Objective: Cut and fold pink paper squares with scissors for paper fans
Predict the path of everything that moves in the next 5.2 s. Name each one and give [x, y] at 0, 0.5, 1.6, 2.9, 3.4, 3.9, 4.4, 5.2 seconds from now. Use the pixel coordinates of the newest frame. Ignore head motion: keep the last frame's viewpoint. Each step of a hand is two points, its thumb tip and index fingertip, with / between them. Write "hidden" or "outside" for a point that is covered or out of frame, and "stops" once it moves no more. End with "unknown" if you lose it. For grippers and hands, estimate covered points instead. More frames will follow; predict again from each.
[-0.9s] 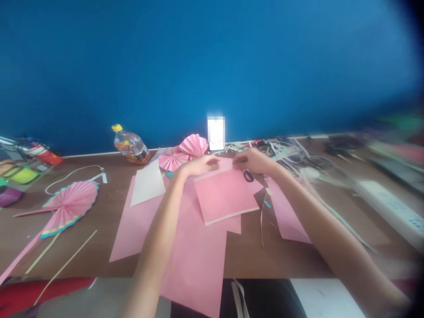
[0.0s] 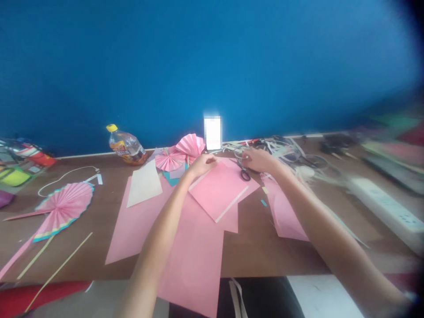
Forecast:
pink paper square with white edge strips: [219, 189] [221, 183] [220, 177] [221, 176] [221, 178] stops
black-handled scissors: [242, 170] [241, 166] [236, 156] [236, 158] [236, 159] [235, 159] stops
left hand: [220, 162]/[219, 164] [218, 155]/[214, 162] [214, 149]/[215, 152] stops
right hand: [243, 164]/[243, 160] [249, 172]/[244, 165] [242, 162]/[232, 155] [242, 164]/[229, 159] [239, 165]/[229, 160] [237, 167]/[226, 161] [236, 167]/[225, 161] [232, 168]/[224, 162]

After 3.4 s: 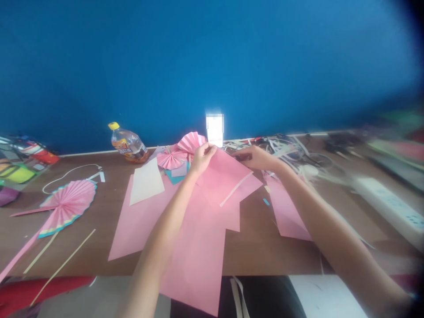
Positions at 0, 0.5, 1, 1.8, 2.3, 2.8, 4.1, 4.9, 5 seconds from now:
pink paper square with white edge strips: [223, 176] [221, 176] [221, 176] [221, 178] [221, 179] [221, 179] [216, 188] [223, 188] [223, 188]
black-handled scissors: [239, 156] [238, 157] [237, 157] [236, 156] [236, 157] [237, 157] [230, 151] stops
left hand: [216, 147]/[217, 150] [216, 146]/[216, 149] [217, 148]/[218, 150] [217, 148]/[218, 151] [217, 149]/[218, 151] [218, 150]/[218, 153] [229, 162]/[229, 166] [220, 155]/[223, 157] [219, 152]/[221, 155]
right hand: [241, 163]/[231, 158] [239, 165]/[228, 159] [238, 165]/[227, 159] [235, 166]/[226, 160] [235, 166]/[226, 161] [238, 164]/[227, 160] [233, 164]/[232, 148] [237, 159]/[231, 152] [237, 160]/[230, 153]

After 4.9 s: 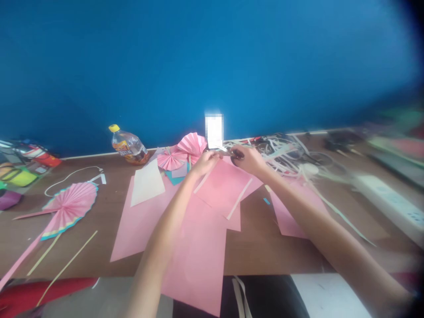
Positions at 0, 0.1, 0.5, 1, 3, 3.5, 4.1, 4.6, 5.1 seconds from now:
pink paper square with white edge strips: [223, 188] [223, 188] [223, 189] [223, 189] [216, 155] [220, 164] [220, 151] [199, 132] [196, 130]
black-handled scissors: [231, 153] [232, 154] [230, 155] [232, 156] [243, 141] [236, 160] [242, 147] [236, 146] [234, 149]
left hand: [220, 155]/[222, 158] [219, 152]/[221, 155] [216, 152]/[215, 153] [199, 151]/[202, 154] [195, 142]/[206, 146] unknown
right hand: [237, 159]/[231, 153] [236, 160]/[230, 153] [237, 160]/[230, 154] [237, 162]/[233, 156] [240, 147]/[244, 141] [236, 166]/[235, 161] [241, 153]/[240, 144] [235, 154]/[233, 147] [236, 156]/[233, 150]

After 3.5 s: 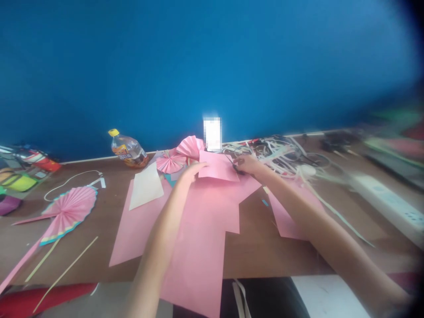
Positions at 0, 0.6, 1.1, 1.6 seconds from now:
pink paper square with white edge strips: [218, 166] [218, 154] [196, 135] [194, 134]
black-handled scissors: [234, 163] [239, 150] [233, 149] [232, 152]
right hand: [234, 168]/[233, 164] [238, 156]/[237, 147] [232, 156]/[231, 150] [233, 158]/[230, 152]

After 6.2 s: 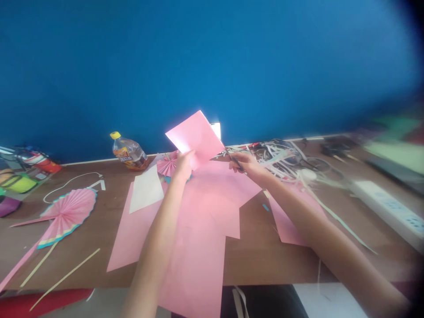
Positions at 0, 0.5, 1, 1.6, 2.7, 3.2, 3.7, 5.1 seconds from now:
pink paper square with white edge strips: hidden [195, 139] [203, 144] [212, 150] [216, 156] [215, 155] [215, 156] [225, 163]
black-handled scissors: [231, 157] [230, 157] [237, 152] [237, 151] [238, 152] [238, 151] [238, 150] [244, 149]
right hand: [232, 162]/[227, 159] [231, 164]/[226, 158] [234, 159]/[234, 152] [235, 159]/[239, 149] [236, 161]/[240, 152] [237, 160]/[241, 150] [236, 158]/[240, 150] [245, 159]/[247, 149]

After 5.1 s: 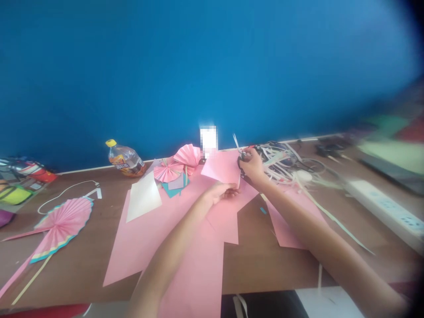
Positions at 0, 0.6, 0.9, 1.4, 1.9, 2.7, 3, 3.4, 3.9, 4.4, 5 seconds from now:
pink paper square with white edge strips: [222, 167] [187, 159] [186, 161] [185, 163] [185, 163] [186, 162] [187, 160] [187, 160] [190, 160] stops
black-handled scissors: [240, 153] [232, 157] [225, 172] [223, 175] [222, 176] [223, 176] [223, 175] [223, 174] stops
left hand: [238, 185]/[236, 186] [214, 164]/[214, 165] unknown
right hand: [241, 163]/[243, 153] [230, 164]/[230, 158] [226, 177]/[222, 172] [227, 180]/[221, 175] [227, 180]/[220, 176] [227, 180]/[221, 176] [227, 179]/[221, 175] [226, 179]/[220, 174] [225, 178]/[220, 172] [224, 178]/[218, 171] [223, 175]/[219, 169]

